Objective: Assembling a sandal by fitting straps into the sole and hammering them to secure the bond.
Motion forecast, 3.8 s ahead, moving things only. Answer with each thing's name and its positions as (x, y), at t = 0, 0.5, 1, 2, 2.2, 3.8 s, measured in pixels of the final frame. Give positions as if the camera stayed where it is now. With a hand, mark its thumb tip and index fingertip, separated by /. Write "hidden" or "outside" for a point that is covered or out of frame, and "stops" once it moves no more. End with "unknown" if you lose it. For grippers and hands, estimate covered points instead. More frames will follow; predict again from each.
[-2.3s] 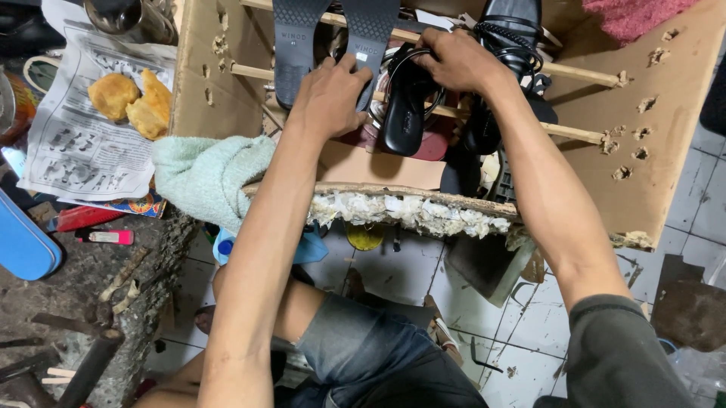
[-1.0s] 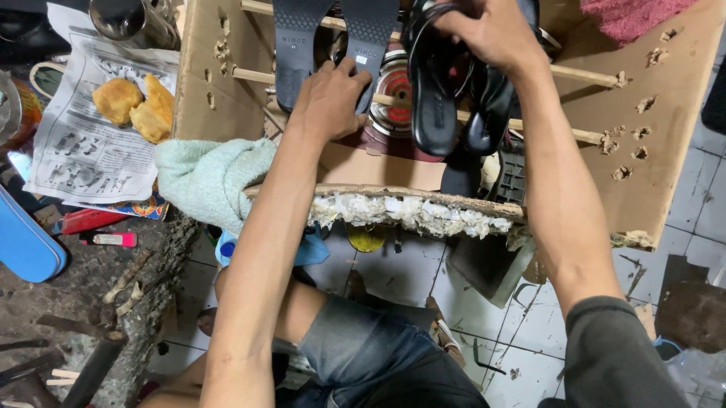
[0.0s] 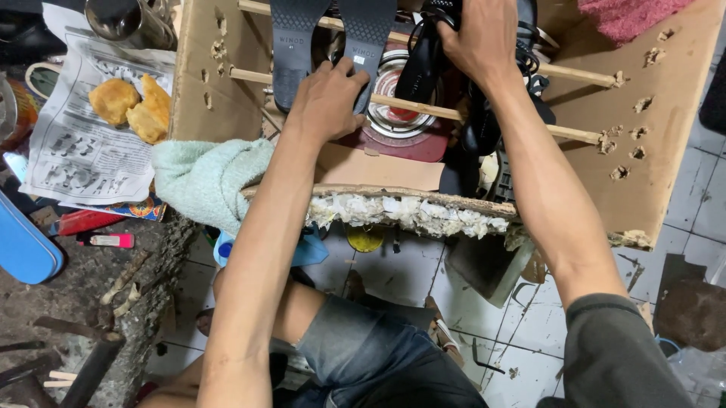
black strappy sandal with pink underside: hidden hidden (429, 49) (342, 135) (297, 292) outside
hammer with black handle: (94, 360) (94, 360) (94, 360) (94, 360) (94, 360) (131, 277)
left hand: (365, 124)/(364, 77) (365, 125)/(364, 78) (365, 124)/(364, 78) (279, 247)/(231, 230) (273, 400)/(189, 404) outside

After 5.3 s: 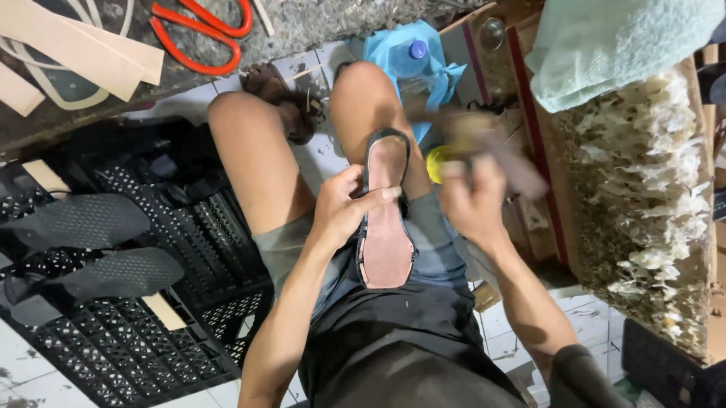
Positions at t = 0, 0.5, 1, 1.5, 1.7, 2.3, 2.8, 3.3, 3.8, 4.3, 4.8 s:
black strappy sandal with pink underside: (386, 211) (383, 212) (386, 217) (330, 201) (334, 199) (330, 201) (335, 200) (340, 211) (341, 221) (330, 203) (330, 203)
hammer with black handle: (474, 147) (488, 156) (455, 202) (500, 186) (503, 179) (466, 216) (458, 239) (448, 250) (363, 107) outside outside
curved white cord: (263, 16) (263, 16) (263, 16) (263, 16) (263, 16) (263, 16) (263, 16) (263, 16) (263, 16) (263, 16) outside
left hand: (388, 193)/(375, 185) (379, 197)/(370, 183) (384, 198)/(374, 183) (310, 203)/(292, 190) (309, 210)/(288, 199) (303, 208)/(288, 201) (311, 208)/(294, 202) (329, 230)/(306, 220) (302, 231)/(290, 216) (229, 74)/(210, 62) outside
right hand: (457, 167)/(460, 178) (479, 167)/(452, 193) (438, 211)/(437, 250) (493, 202)/(473, 205) (473, 192)/(455, 239) (453, 224)/(443, 237) (444, 247)/(431, 255) (429, 267)/(418, 268) (364, 131)/(374, 99) outside outside

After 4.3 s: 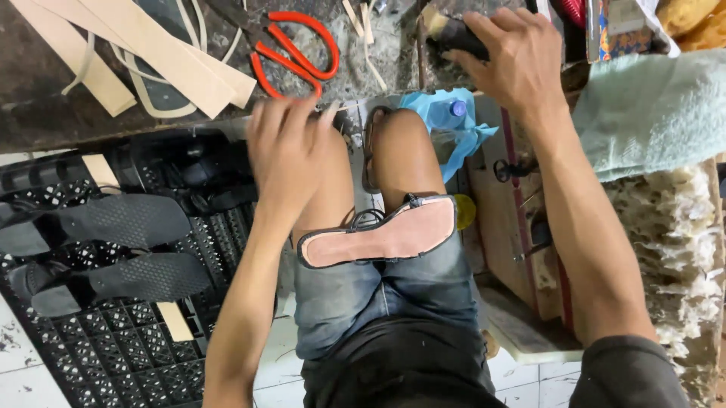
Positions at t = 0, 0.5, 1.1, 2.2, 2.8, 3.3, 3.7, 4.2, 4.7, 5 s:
black strappy sandal with pink underside: (379, 236) (379, 236) (379, 236) (396, 237) (395, 239) (396, 241) (397, 242) (395, 238) (387, 223) (387, 233)
hammer with black handle: (456, 34) (485, 36) (485, 36) (485, 36) (485, 36) (485, 36) (485, 36) (485, 36) (485, 36) hidden
small beige strip: (366, 23) (366, 23) (362, 6) (406, 282) (381, 261) (376, 259) (378, 253) (372, 242) (363, 229) (372, 231)
small beige strip: (353, 17) (353, 17) (353, 17) hidden hidden hidden hidden hidden hidden (409, 210)
curved white cord: (368, 54) outside (286, 13) (294, 79) stops
left hand: (333, 109)/(318, 97) (343, 14)/(338, 36) (320, 63)/(313, 51) (368, 262)/(353, 230) (365, 270)/(354, 235) (374, 268)/(358, 239) (367, 256)/(356, 241) (364, 244)/(351, 223) (354, 240)/(344, 215) (361, 239)/(349, 218)
right hand: (448, 52)/(468, 17) (385, 27)/(386, 37) (373, 20)/(383, 23) (421, 284)/(426, 268) (398, 262)/(398, 253) (395, 256)/(386, 254) (397, 248)/(395, 236) (384, 129)/(384, 133) (357, 55)/(354, 70) (429, 200)/(415, 206)

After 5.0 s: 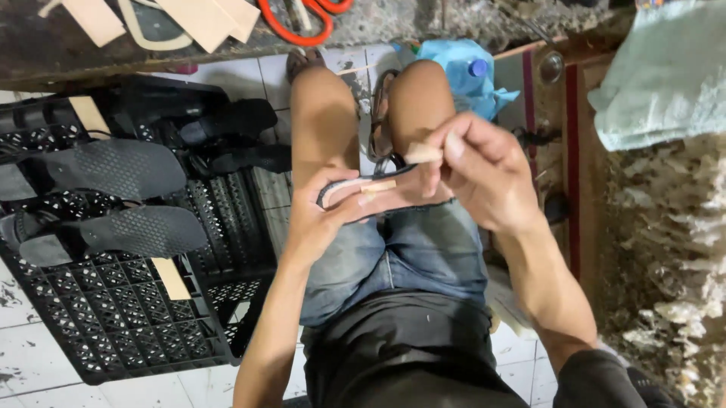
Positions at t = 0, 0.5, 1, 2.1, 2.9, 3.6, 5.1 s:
black strappy sandal with pink underside: (395, 190) (416, 191) (415, 190) (419, 184) (409, 207) (437, 258) (639, 286)
small beige strip: (379, 186) (390, 194) (389, 193) (390, 190) (405, 200) (438, 242) (614, 266)
small beige strip: (423, 155) (417, 223) (398, 220) (394, 210) (403, 217) (417, 241) (599, 256)
left hand: (367, 194)/(354, 172) (372, 198)/(360, 176) (374, 195)/(358, 176) (384, 209)/(368, 177) (385, 218)/(351, 173) (421, 259)/(407, 248) (623, 227)/(618, 223)
right hand: (448, 139)/(430, 147) (435, 221)/(431, 213) (409, 222)/(407, 214) (406, 213)/(404, 208) (422, 205)/(423, 187) (431, 249)/(439, 238) (649, 251)/(658, 236)

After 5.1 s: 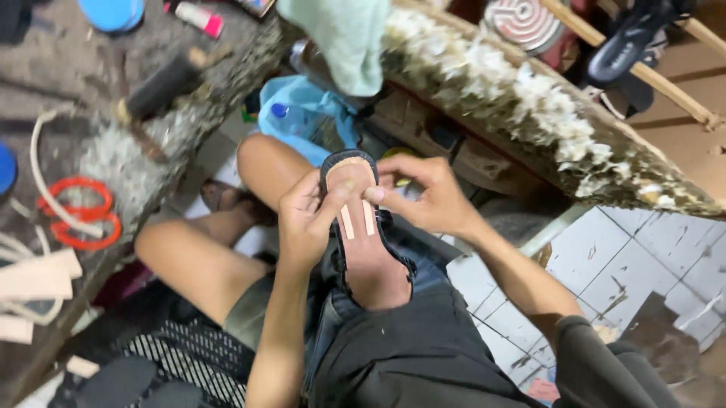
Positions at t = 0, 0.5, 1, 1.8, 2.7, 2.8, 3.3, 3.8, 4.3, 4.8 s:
black strappy sandal with pink underside: (363, 232) (435, 159) (395, 184) (287, 311) (269, 341) (270, 341) (273, 341) (269, 345) (265, 347) (250, 363)
black heeled outsole: hidden hidden outside (351, 258) (308, 337) (308, 337) (311, 338) (287, 352) (281, 354) (263, 370)
small beige strip: (369, 218) (443, 142) (399, 169) (281, 297) hidden hidden hidden hidden hidden hidden
small beige strip: (347, 222) (422, 143) (378, 173) (269, 311) hidden hidden hidden hidden hidden hidden
left hand: (348, 185)/(349, 183) (422, 108)/(418, 110) (374, 137)/(372, 137) (221, 280)/(235, 259) (211, 338)/(228, 301) (213, 337)/(231, 300) (214, 335)/(234, 301) (210, 335)/(232, 302) (243, 357)/(205, 318) (237, 372)/(209, 333)

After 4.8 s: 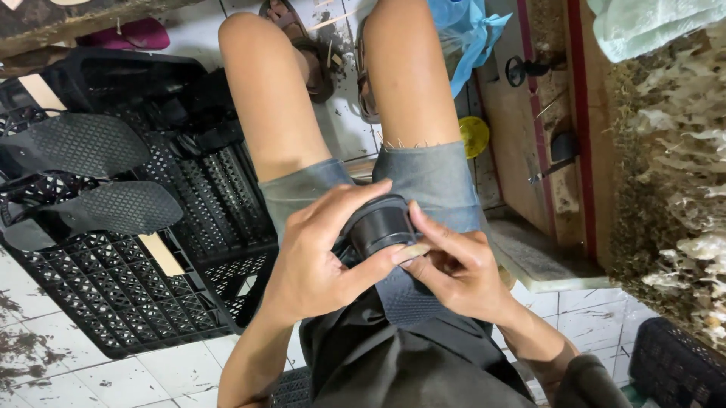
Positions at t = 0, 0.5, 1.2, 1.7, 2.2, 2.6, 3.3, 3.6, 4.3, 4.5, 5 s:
black strappy sandal with pink underside: (383, 244) (377, 206) (399, 190) (403, 195) (404, 199) (400, 195) (399, 192) (400, 195) (400, 193) (402, 196) (369, 210)
black heeled outsole: (399, 261) (383, 228) (420, 220) (421, 228) (419, 234) (416, 221) (417, 214) (416, 220) (417, 216) (416, 217) (385, 236)
left hand: (406, 252)/(388, 185) (303, 227)/(292, 185) (386, 247)/(389, 215) (391, 246)/(388, 219) (391, 247)/(386, 231) (396, 240)/(390, 231) (400, 233)/(384, 217) (413, 221)/(396, 216) (415, 208)/(403, 204) (413, 205)/(398, 214) (359, 238)/(346, 237)
right hand: (405, 257)/(413, 206) (443, 275)/(416, 197) (423, 256)/(427, 222) (412, 228)/(423, 225) (428, 227)/(443, 224) (425, 213)/(442, 217) (442, 205)/(452, 198) (439, 204)/(449, 198) (442, 197)/(453, 202) (439, 198)/(451, 200) (412, 214)/(426, 208)

